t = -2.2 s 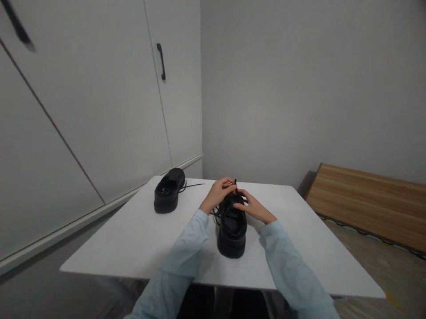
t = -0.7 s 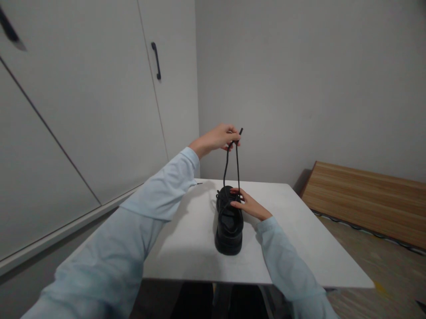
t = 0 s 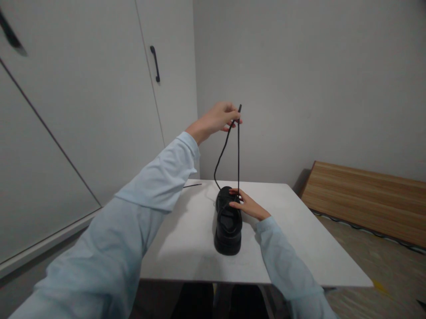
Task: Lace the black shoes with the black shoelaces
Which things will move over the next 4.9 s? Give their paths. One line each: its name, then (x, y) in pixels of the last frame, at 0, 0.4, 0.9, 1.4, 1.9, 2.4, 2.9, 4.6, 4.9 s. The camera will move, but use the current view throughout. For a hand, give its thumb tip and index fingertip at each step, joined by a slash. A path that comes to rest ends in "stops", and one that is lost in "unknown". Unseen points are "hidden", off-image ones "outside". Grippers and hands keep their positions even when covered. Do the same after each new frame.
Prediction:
black shoelace: (238, 159) (240, 155) (241, 152) (237, 156) (214, 172) (208, 198) (209, 201) hidden (205, 197)
left hand: (240, 117)/(240, 118) (240, 106)/(242, 106) (248, 92)/(247, 92) (236, 105)/(235, 106) (215, 135)/(215, 135) (209, 170)/(209, 170) (205, 186)/(205, 183) unknown

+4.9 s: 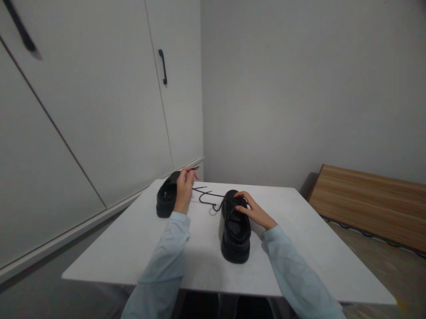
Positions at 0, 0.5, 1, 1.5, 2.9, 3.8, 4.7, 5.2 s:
black shoelace: (211, 201) (215, 206) (216, 207) (216, 208) (217, 208) (233, 200) (242, 199) (245, 199)
left hand: (193, 171)/(196, 167) (221, 193)/(220, 195) (226, 201)/(224, 199) (227, 204)/(225, 201) (224, 204)/(225, 199) (228, 197)/(225, 192) (231, 200)/(232, 196) (237, 206)/(241, 206)
right hand: (237, 207)/(235, 198) (235, 205)/(231, 204) (234, 209)/(231, 206) (233, 207)/(228, 202) (235, 207)/(234, 207) (261, 186)/(261, 189) (285, 181)/(284, 182) (296, 182)/(295, 182)

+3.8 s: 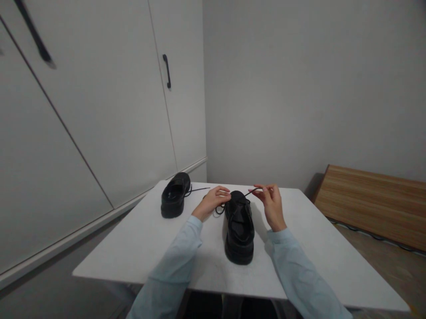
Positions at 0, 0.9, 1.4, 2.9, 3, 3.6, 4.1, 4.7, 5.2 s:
black shoelace: (237, 200) (246, 199) (249, 200) (247, 207) (247, 207) (246, 207) (243, 207) (231, 199) (225, 200)
left hand: (231, 198)/(228, 192) (234, 201)/(236, 197) (241, 206)/(245, 206) (241, 209)/(240, 204) (242, 210)/(241, 205) (244, 210)/(244, 208) (243, 208)/(243, 207) (219, 182)/(218, 186) (215, 179)/(212, 181)
right hand: (264, 187)/(265, 190) (289, 181)/(288, 182) (300, 182)/(299, 182) (245, 204)/(241, 200) (245, 204)/(241, 199) (243, 204)/(241, 200) (243, 216)/(243, 196) stops

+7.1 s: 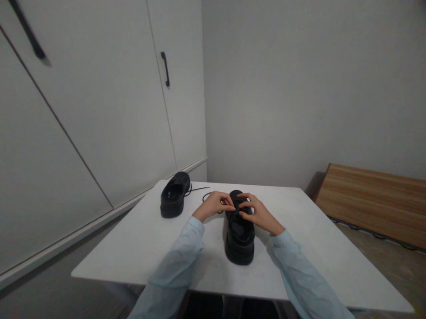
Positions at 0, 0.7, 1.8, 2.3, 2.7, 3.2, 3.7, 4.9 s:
black shoelace: (232, 207) (236, 207) (236, 205) (241, 202) (245, 205) (245, 210) (245, 210) (229, 205)
left hand: (237, 210)/(233, 209) (238, 213)/(235, 206) (237, 216)/(239, 199) (237, 216)/(238, 199) (236, 216)/(238, 200) (236, 216)/(236, 201) (236, 217)/(236, 202) (206, 197)/(204, 195)
right hand: (239, 213)/(236, 211) (236, 211)/(236, 212) (239, 208)/(240, 211) (247, 197)/(247, 202) (255, 193)/(253, 197) (251, 200)/(253, 205) (250, 209)/(252, 214) (249, 196)/(250, 197)

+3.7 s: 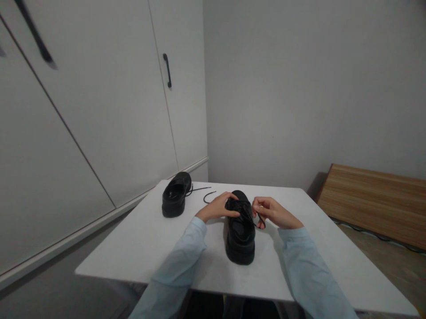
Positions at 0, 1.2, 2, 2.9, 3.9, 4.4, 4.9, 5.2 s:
black shoelace: (248, 209) (231, 205) (233, 205) (245, 202) (249, 201) (250, 203) (250, 204) (249, 207)
left hand: (239, 216)/(239, 201) (208, 196)/(206, 195) (224, 187)/(224, 187) (243, 196)/(242, 196) (244, 203)/(243, 202) (244, 207)/(245, 207) stops
right hand: (253, 207)/(256, 213) (253, 195)/(253, 196) (252, 195)/(252, 192) (249, 198)/(249, 198) (253, 199)/(255, 199) (253, 200)/(255, 201) (252, 203)/(254, 203) (252, 205)/(253, 206)

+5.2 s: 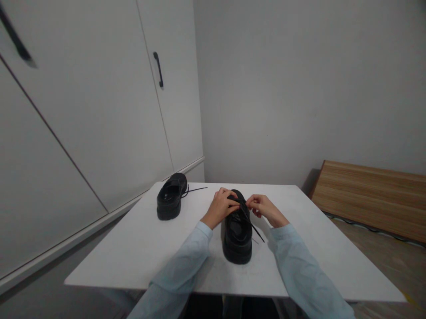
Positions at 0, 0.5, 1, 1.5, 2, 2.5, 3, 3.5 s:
left hand: (240, 208)/(242, 206) (239, 208)/(241, 206) (238, 209)/(241, 206) (239, 209)/(240, 207) (238, 202)/(238, 200) (226, 184)/(226, 188) (232, 187)/(230, 192) (226, 185)/(226, 189)
right hand: (247, 205)/(248, 206) (246, 205)/(250, 207) (248, 205)/(249, 209) (248, 206)/(246, 211) (244, 198)/(244, 201) (244, 198)/(242, 200) (243, 197)/(244, 199) (248, 194)/(247, 189)

